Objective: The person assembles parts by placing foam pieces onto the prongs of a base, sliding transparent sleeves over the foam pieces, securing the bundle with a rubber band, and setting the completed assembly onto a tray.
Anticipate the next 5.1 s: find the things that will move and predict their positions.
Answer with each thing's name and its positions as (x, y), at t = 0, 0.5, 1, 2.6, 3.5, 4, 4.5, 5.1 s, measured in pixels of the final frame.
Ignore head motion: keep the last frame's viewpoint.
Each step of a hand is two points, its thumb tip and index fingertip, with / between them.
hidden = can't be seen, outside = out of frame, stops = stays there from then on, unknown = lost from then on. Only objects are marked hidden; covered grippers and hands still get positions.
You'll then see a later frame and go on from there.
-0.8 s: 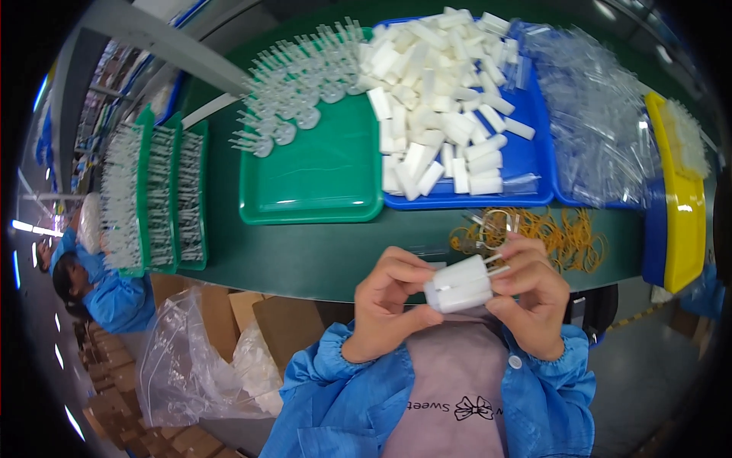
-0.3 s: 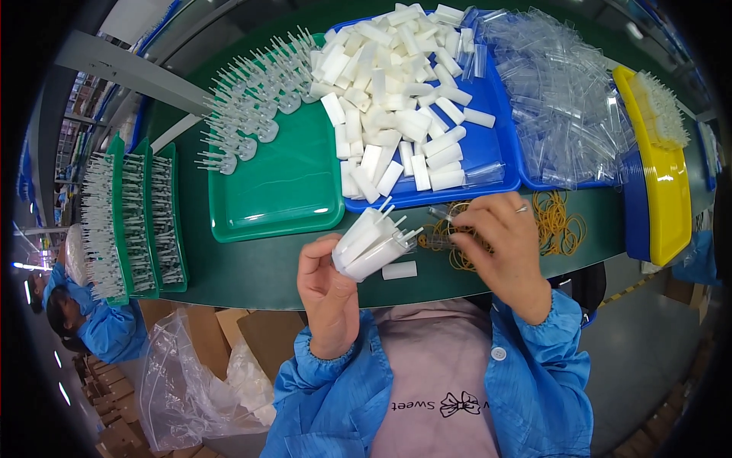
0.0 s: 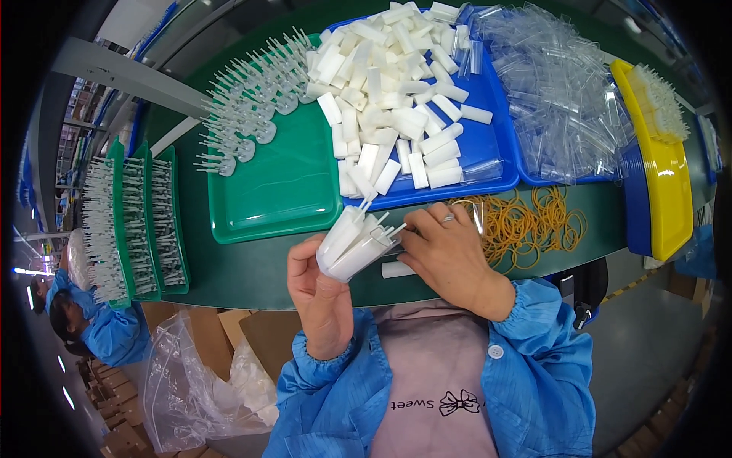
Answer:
white pronged base with foam pieces: (353, 244) (348, 245) (368, 260) (397, 266) (411, 290) (407, 279) (417, 277) (409, 274)
white foam piece: (397, 269) (388, 278) (475, 230) hidden hidden hidden hidden hidden
transparent plastic sleeve: hidden hidden hidden (483, 222) (448, 279) (450, 275) (453, 286) (452, 284)
left hand: (326, 281)/(315, 240) (323, 283)/(310, 244) (335, 298)/(312, 236) (381, 307)/(353, 262) (400, 323)/(406, 292) (395, 313)/(401, 287) (393, 318)/(380, 258) (396, 315)/(369, 272)
right hand: (408, 258)/(404, 238) (408, 283)/(402, 271) (484, 232)/(486, 221) (491, 224)/(491, 185) (461, 292)/(458, 251) (458, 288)/(462, 253) (469, 299)/(479, 273) (472, 290)/(478, 278)

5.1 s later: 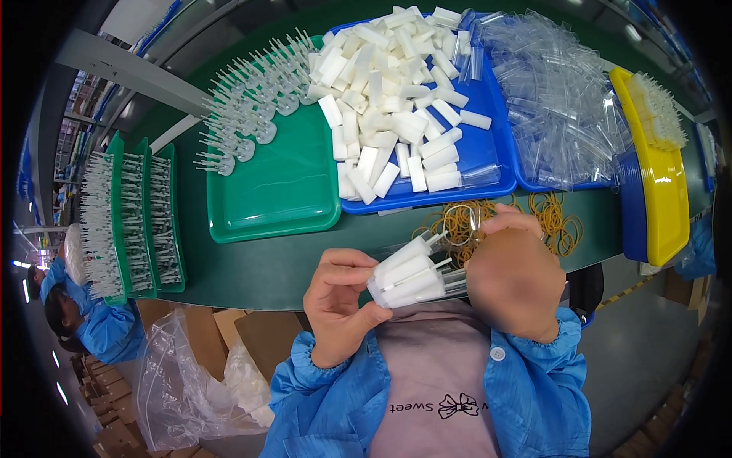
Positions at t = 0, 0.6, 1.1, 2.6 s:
white pronged base with foam pieces: (406, 276) (410, 277) (406, 268) (418, 286)
transparent plastic sleeve: (450, 286) (447, 288) (448, 282) (481, 288)
left hand: (393, 316)/(367, 273) (404, 300)/(405, 286) (401, 291)/(399, 284) (416, 310)/(419, 291)
right hand: (469, 293)/(475, 281) (470, 296)/(479, 283) (471, 287)/(482, 275) (502, 285)/(517, 274)

